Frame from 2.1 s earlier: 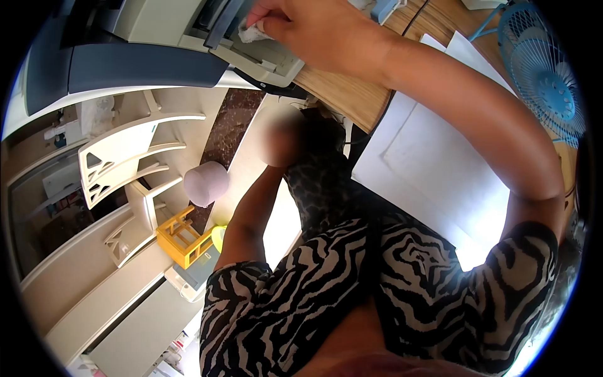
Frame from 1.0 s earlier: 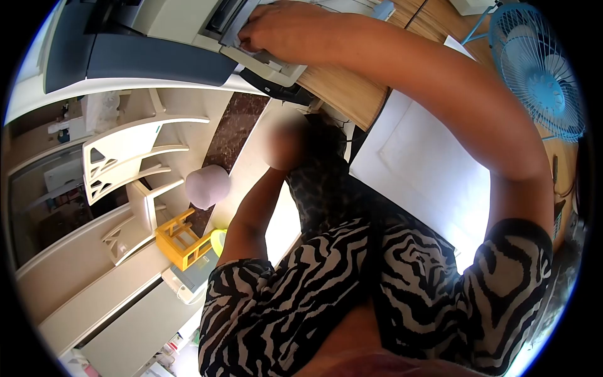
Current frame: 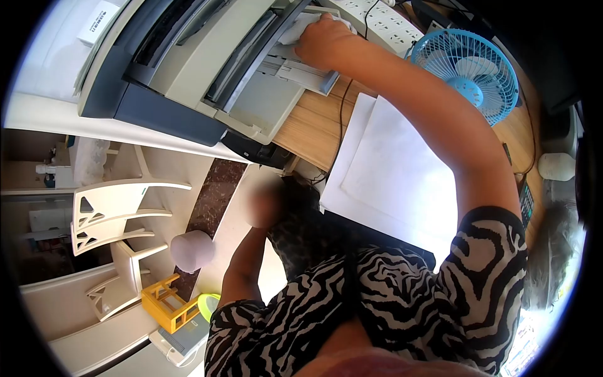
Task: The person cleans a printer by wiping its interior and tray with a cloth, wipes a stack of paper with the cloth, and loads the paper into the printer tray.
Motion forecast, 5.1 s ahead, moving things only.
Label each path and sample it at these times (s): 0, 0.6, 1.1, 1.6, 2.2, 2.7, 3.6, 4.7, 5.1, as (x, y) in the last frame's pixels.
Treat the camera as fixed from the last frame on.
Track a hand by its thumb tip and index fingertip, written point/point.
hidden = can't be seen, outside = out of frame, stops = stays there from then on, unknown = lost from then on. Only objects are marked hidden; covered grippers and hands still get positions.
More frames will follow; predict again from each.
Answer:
white cleaning cloth: (301, 28) (308, 21) (298, 23) (268, 64) (267, 126) (479, 180) (469, 256) (473, 249) (471, 245)
stack of white paper: (394, 170) (394, 170) (394, 170) (394, 170) (394, 170) (394, 170) (394, 170) (394, 170) (423, 179)
sliding paper guide with blue tab: (318, 80) (318, 80) (318, 80) (318, 80) (318, 80) (318, 80) (288, 72) (294, 71) (294, 71)
left hand: (274, 195)/(270, 188) (273, 193)/(271, 189) (276, 191)/(272, 187) (273, 193)/(272, 190) (272, 193)/(270, 191) (278, 191)/(277, 185) (333, 85)/(337, 73) (337, 153)/(322, 154) (337, 177)/(329, 172)
right hand: (297, 53)/(315, 48) (308, 42)/(304, 35) (299, 33)/(291, 17) (292, 81)/(271, 74) (307, 139)/(289, 142) (541, 127)/(533, 140) (477, 233)/(468, 225) (483, 221)/(481, 225) (485, 212)/(486, 213)

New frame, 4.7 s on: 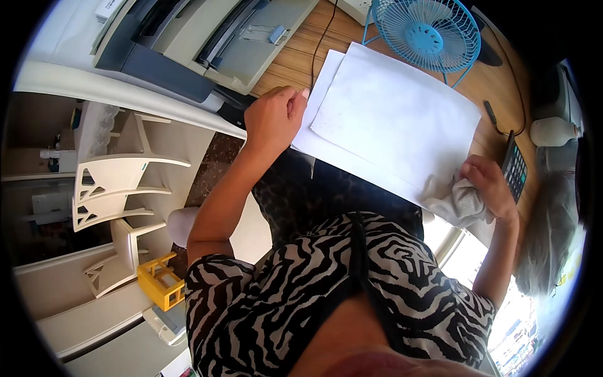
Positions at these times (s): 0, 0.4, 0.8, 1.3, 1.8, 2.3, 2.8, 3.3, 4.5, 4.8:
white cleaning cloth: (456, 201) (456, 200) (448, 206) (451, 214) (459, 199) (455, 192) (449, 197) (451, 186) (379, 178) (375, 154)
stack of white paper: (388, 123) (392, 123) (392, 121) (395, 118) (369, 136) (365, 135) (363, 138) (352, 130) (336, 64) (316, 56)
left hand: (303, 94)/(291, 98) (304, 115)/(300, 116) (310, 122)/(321, 111) (369, 126)/(365, 119) (329, 145)/(322, 125) (282, 130)/(304, 119) (289, 131)/(310, 119) (301, 126)/(309, 110) (260, 68)/(264, 60) (270, 65)/(274, 59)
right hand: (464, 168)/(463, 176) (466, 162)/(470, 167) (452, 177)/(459, 177) (446, 184)/(453, 181) (465, 156)/(468, 143) (451, 139)/(453, 126) (440, 144)/(438, 143) (449, 134)/(452, 119) (380, 103)/(373, 91) (365, 71)/(359, 74)

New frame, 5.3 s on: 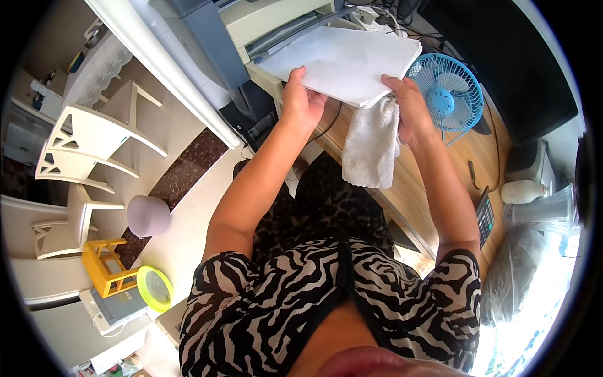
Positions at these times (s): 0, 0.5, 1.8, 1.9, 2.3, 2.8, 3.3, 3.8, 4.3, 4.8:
white cleaning cloth: (371, 143) (363, 133) (346, 99) (348, 100) (346, 100) (348, 106) (348, 109) (348, 108) (353, 113) (303, 100)
stack of white paper: (341, 64) (345, 55) (303, 50) (303, 49) (290, 51) (299, 43) (303, 46) (303, 46) stops
left hand: (305, 67)/(311, 65) (307, 66)/(310, 62) (296, 70)/(301, 65) (295, 68)/(298, 64) (320, 68)/(323, 52) (314, 63)/(318, 54) (319, 67)/(319, 61) (310, 70)/(317, 65) (346, 98)/(340, 74) (293, 82)/(297, 70)
right hand: (386, 75)/(379, 76) (383, 66)/(376, 67) (327, 41)/(325, 51) (327, 44)/(327, 52) (319, 39)/(317, 50) (325, 63)/(324, 55) (327, 62)/(339, 57) (327, 64)/(339, 66) (354, 55)/(349, 53) (358, 107)/(359, 83)

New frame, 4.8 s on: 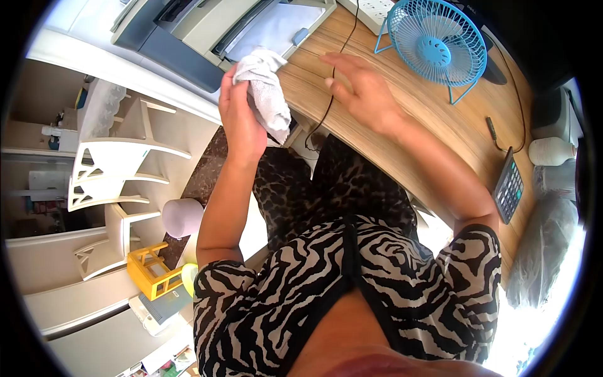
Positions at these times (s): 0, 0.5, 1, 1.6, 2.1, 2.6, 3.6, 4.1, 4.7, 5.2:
white cleaning cloth: (265, 90) (286, 42) (326, 29) (263, 42) (270, 42) (274, 134) (286, 146) (291, 151) (257, 43) outside
translucent gray printer tray cover: (250, 26) (250, 26) (250, 26) (286, 14) (296, 7) (280, 15) (275, 1) (285, 14) outside outside
left hand: (247, 77)/(250, 62) (284, 43)/(284, 31) (301, 27)/(315, 19) (256, 35)/(254, 25) (247, 35)/(254, 27) (251, 127)/(265, 112) (267, 146)/(279, 130) (271, 150)/(286, 134) (245, 62)/(246, 47) (299, 10)/outside
right hand: (329, 80)/(326, 54) (289, 94)/(287, 59) (296, 99)/(290, 77) (291, 93)/(286, 57) (292, 89)/(288, 59) (294, 37)/(295, 34) (258, 10)/(268, 12) (286, 36)/(297, 52) (297, 60)/(288, 36) (301, 55)/(294, 31)

